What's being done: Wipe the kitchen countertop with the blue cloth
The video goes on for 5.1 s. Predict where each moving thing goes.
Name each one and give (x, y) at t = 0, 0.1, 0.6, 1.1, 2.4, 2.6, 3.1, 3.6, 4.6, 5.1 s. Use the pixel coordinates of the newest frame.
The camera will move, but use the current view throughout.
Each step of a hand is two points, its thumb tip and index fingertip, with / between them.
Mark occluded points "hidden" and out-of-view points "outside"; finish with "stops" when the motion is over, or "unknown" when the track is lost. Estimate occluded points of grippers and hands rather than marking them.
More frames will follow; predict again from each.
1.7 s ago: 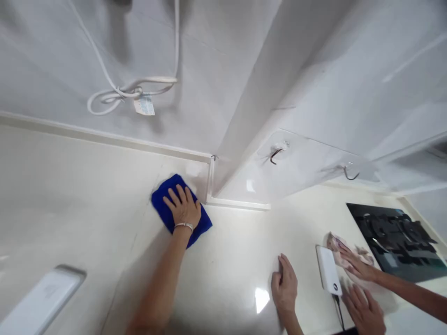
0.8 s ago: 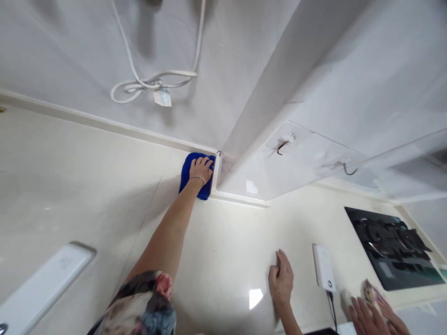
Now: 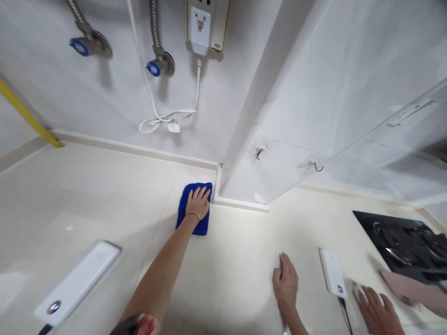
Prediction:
blue cloth: (195, 208) (197, 201) (203, 185) (201, 191) (199, 202) (201, 194) (204, 185) (198, 206) (220, 207) (218, 208)
left hand: (206, 200)/(211, 190) (208, 194)/(212, 184) (213, 179)/(216, 172) (212, 184)/(215, 178) (210, 195)/(214, 187) (212, 188)/(215, 180) (214, 179)/(217, 173) (209, 199)/(213, 191) (216, 194)/(216, 189) (214, 189)/(219, 180)

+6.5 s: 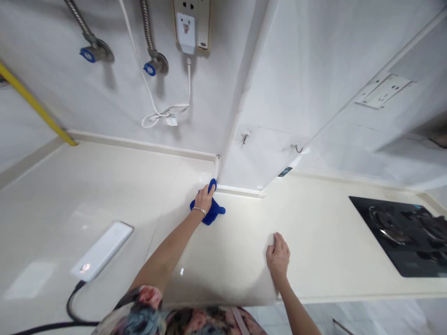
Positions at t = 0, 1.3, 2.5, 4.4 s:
blue cloth: (210, 206) (205, 185) (205, 214) hidden
left hand: (207, 197)/(214, 186) (210, 169)/(218, 164) (215, 210)/(221, 202) unknown

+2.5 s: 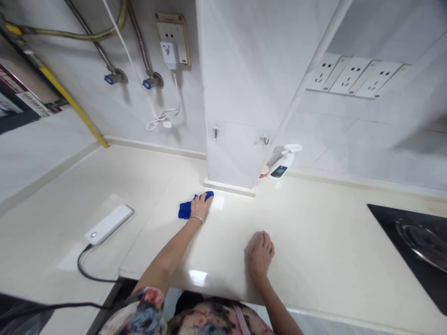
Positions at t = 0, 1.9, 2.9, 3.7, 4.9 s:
blue cloth: (194, 206) hidden (217, 204) (265, 208) (256, 196)
right hand: (256, 246)/(260, 232) (257, 245)/(260, 231) (257, 243)/(259, 232) (270, 199)/(270, 195) (257, 185)/(256, 180)

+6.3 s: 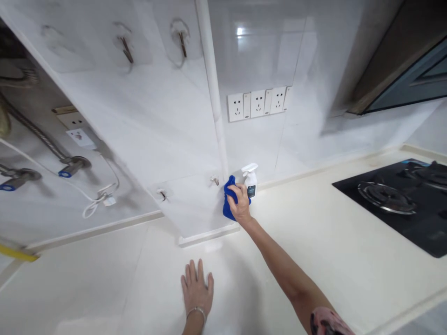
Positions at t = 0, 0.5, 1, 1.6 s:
blue cloth: (232, 199) (225, 134) (253, 223) (261, 278)
right hand: (231, 193)/(227, 186) (219, 123)/(213, 107) (246, 203)/(240, 195) (273, 267)/(269, 260)

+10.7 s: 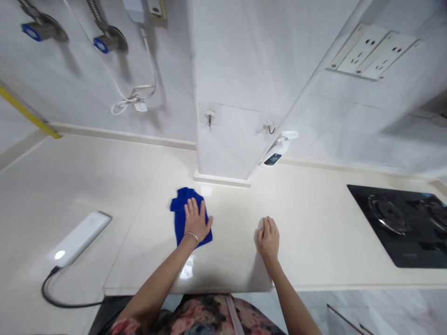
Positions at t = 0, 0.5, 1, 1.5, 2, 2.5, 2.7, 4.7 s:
blue cloth: (191, 218) (253, 205) (207, 204) (165, 198) (163, 199) (166, 174) (168, 169) (169, 189)
left hand: (210, 217)/(202, 201) (266, 213)/(270, 204) (221, 206)/(226, 197) (180, 197)/(176, 186) (178, 197)/(172, 185) (181, 173)/(175, 163) (182, 170)/(179, 159) (181, 188)/(177, 176)

